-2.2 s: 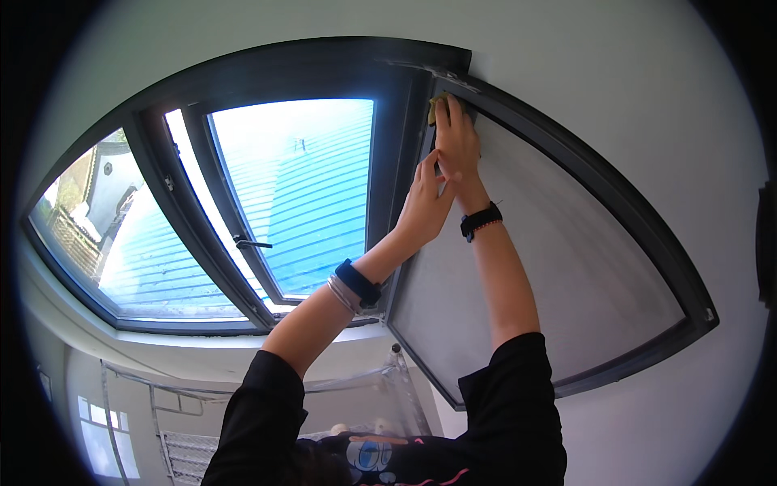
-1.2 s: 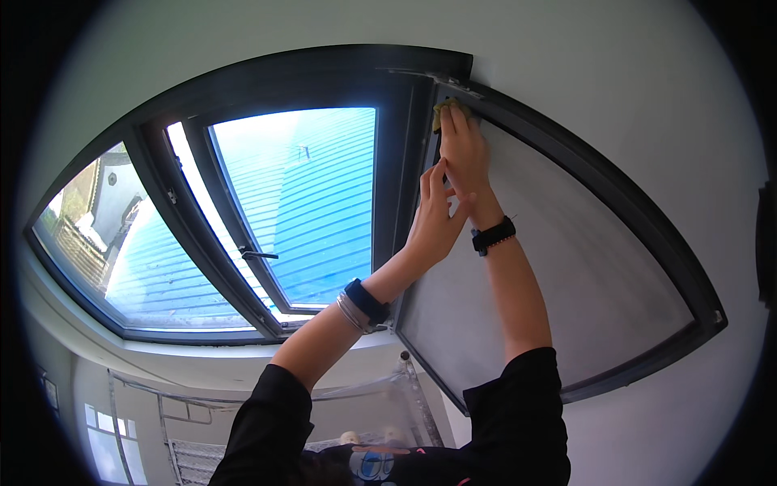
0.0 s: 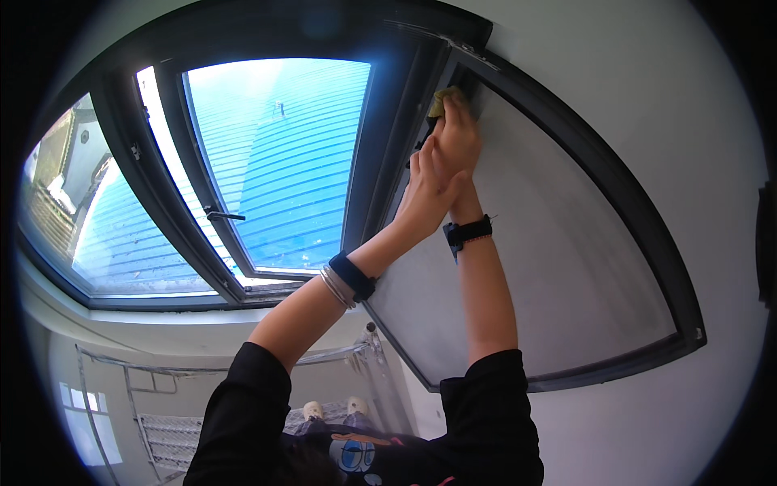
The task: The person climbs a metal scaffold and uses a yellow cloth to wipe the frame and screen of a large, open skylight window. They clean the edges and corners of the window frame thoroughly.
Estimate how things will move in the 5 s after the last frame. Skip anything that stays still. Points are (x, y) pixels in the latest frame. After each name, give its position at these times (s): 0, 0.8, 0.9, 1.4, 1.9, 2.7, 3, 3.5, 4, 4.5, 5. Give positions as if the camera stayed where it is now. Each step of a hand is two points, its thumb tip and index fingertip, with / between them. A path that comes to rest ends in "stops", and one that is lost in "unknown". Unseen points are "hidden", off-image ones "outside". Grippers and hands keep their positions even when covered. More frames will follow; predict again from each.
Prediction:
yellow cloth with black trim: (444, 102) (444, 68) (447, 63) (439, 81) (425, 132) (408, 198) (403, 212) (386, 219) (369, 270) (380, 270) (396, 243)
left hand: (463, 176)/(426, 137) (483, 146)/(448, 118) (486, 139)/(451, 113) (494, 150)/(438, 118) (464, 171)/(416, 160) (434, 228)/(402, 220) (431, 238)/(400, 233) (411, 229)/(387, 236) (378, 282)/(380, 289) (368, 279)/(356, 271) (389, 256)/(377, 239)
right hand: (440, 112)/(447, 98) (449, 90)/(440, 65) (453, 86)/(443, 59) (440, 102)/(441, 75) (429, 150)/(422, 127) (435, 242)/(427, 224) (415, 236)/(406, 219) (393, 239)/(383, 222) (377, 273)/(368, 264) (392, 269)/(382, 262) (419, 245)/(401, 230)

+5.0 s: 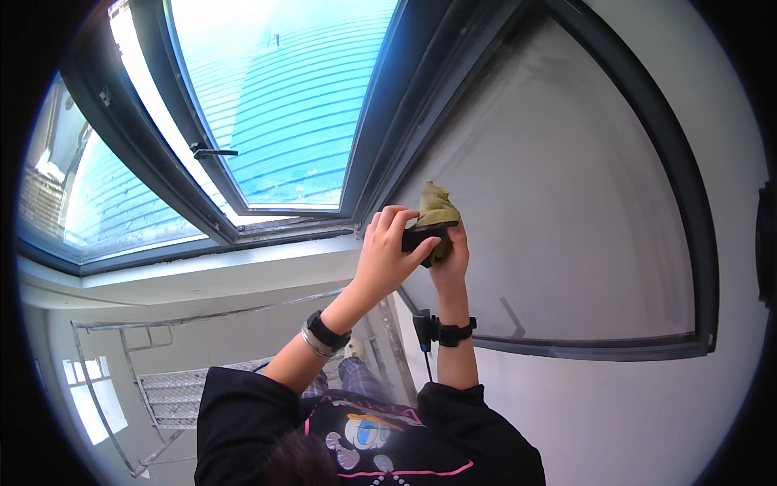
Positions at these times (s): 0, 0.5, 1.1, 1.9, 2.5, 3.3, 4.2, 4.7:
yellow cloth with black trim: (433, 221) (403, 223) (399, 246) (409, 259) (415, 304) (417, 292) (392, 282) (370, 308)
left hand: (427, 238)/(416, 216) (386, 218)/(393, 220) (377, 248)/(381, 230) (377, 270)/(396, 247) (391, 260)/(405, 248) (389, 268)/(389, 261) (374, 260)/(371, 261) (378, 276)/(375, 275)
right hand: (456, 227)/(437, 203) (420, 234)/(420, 217) (439, 249)/(430, 234) (432, 273)/(426, 277) (452, 313)/(453, 302) (456, 290)/(453, 282) (422, 288)/(420, 281) (407, 293)/(395, 273)

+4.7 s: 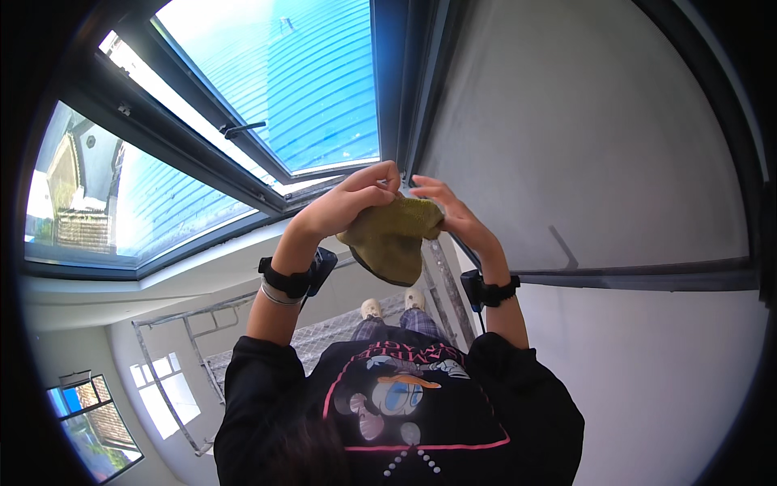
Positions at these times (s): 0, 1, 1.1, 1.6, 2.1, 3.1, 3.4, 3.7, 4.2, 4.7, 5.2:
yellow cloth with black trim: (392, 236) (390, 211) (390, 205) (412, 202) (426, 156) outside outside outside outside (451, 11) outside
left hand: (388, 195)/(386, 196) (386, 198)/(390, 190) (381, 200)/(388, 190) (403, 215)/(396, 191) (419, 147)/(415, 127) outside outside outside (440, 8)/outside (447, 52)/(445, 20) outside
right hand: (437, 220)/(421, 200) (395, 221)/(394, 210) (411, 211)/(408, 199) (430, 192)/(429, 190) (457, 137)/(464, 115) outside outside outside outside (425, 29)/(444, 11) outside

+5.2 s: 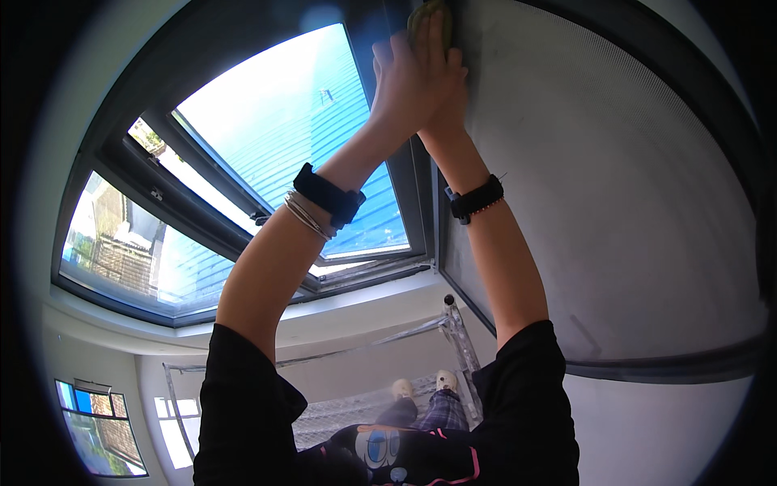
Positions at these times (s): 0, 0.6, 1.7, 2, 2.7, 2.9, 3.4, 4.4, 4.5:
yellow cloth with black trim: (429, 24) (435, 87) (443, 145) (442, 137) (452, 175) (444, 203) (442, 199) (442, 233) (443, 235)
left hand: (440, 75)/(446, 49) (453, 130)/(420, 91) (458, 185)/(428, 150) (453, 164)/(426, 140) (436, 161)/(428, 148) (425, 179)/(421, 170) (430, 209)/(433, 206) (456, 254)/(435, 243) (457, 256)/(436, 247)
right hand: (396, 68)/(415, 34) (406, 116)/(420, 93) (420, 173)/(428, 151) (422, 159)/(433, 135) (435, 200)/(439, 177) (436, 219)/(440, 199) (433, 208)/(443, 189) (434, 244)/(439, 224) (438, 249)/(442, 229)

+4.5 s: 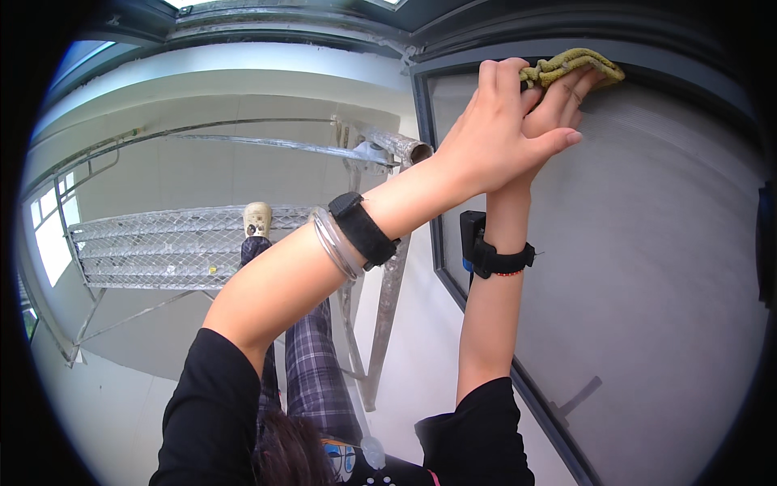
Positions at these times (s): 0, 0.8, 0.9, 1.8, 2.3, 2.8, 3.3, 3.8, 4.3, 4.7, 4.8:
yellow cloth with black trim: (571, 69) (485, 271) (533, 330) hidden hidden hidden hidden hidden hidden outside outside
left hand: (569, 145)/(518, 65) (463, 289)/(469, 238) (534, 339)/(564, 263) unknown
right hand: (517, 72)/(568, 53) (467, 286)/(497, 265) (517, 342)/(553, 330) unknown

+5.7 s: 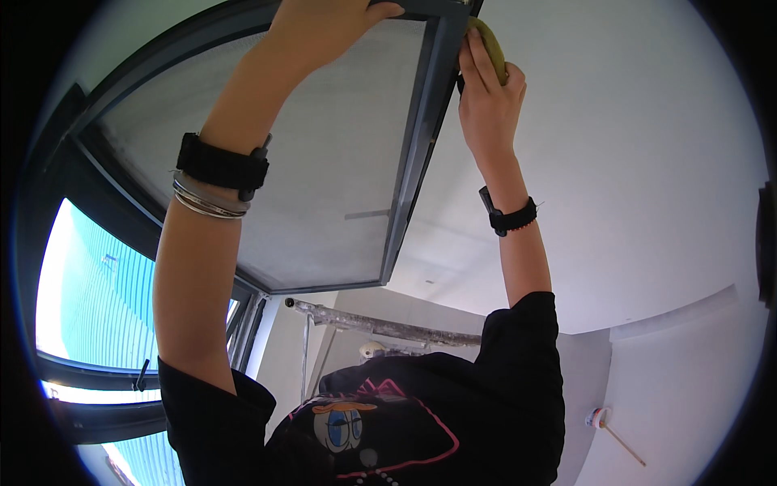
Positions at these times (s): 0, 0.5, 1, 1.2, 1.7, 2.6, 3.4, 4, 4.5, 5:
yellow cloth with black trim: (486, 52) (504, 28) (465, 87) (481, 81) (493, 33) (466, 88) (446, 131) (442, 129) (437, 155) (439, 128)
left hand: (392, 7)/outside (388, 12)/outside (394, 16)/outside (397, 17)/outside (398, 22)/outside (394, 5)/outside (388, 2)/outside (402, 3)/outside outside outside
right hand: (474, 74)/(462, 49) (482, 45)/(474, 16) (454, 105)/(448, 87) (466, 93)/(460, 72) (479, 55)/(475, 23) (450, 106)/(448, 84) (434, 145)/(432, 124) (440, 142)/(441, 118) (434, 164)/(430, 140) (436, 136)/(430, 111)

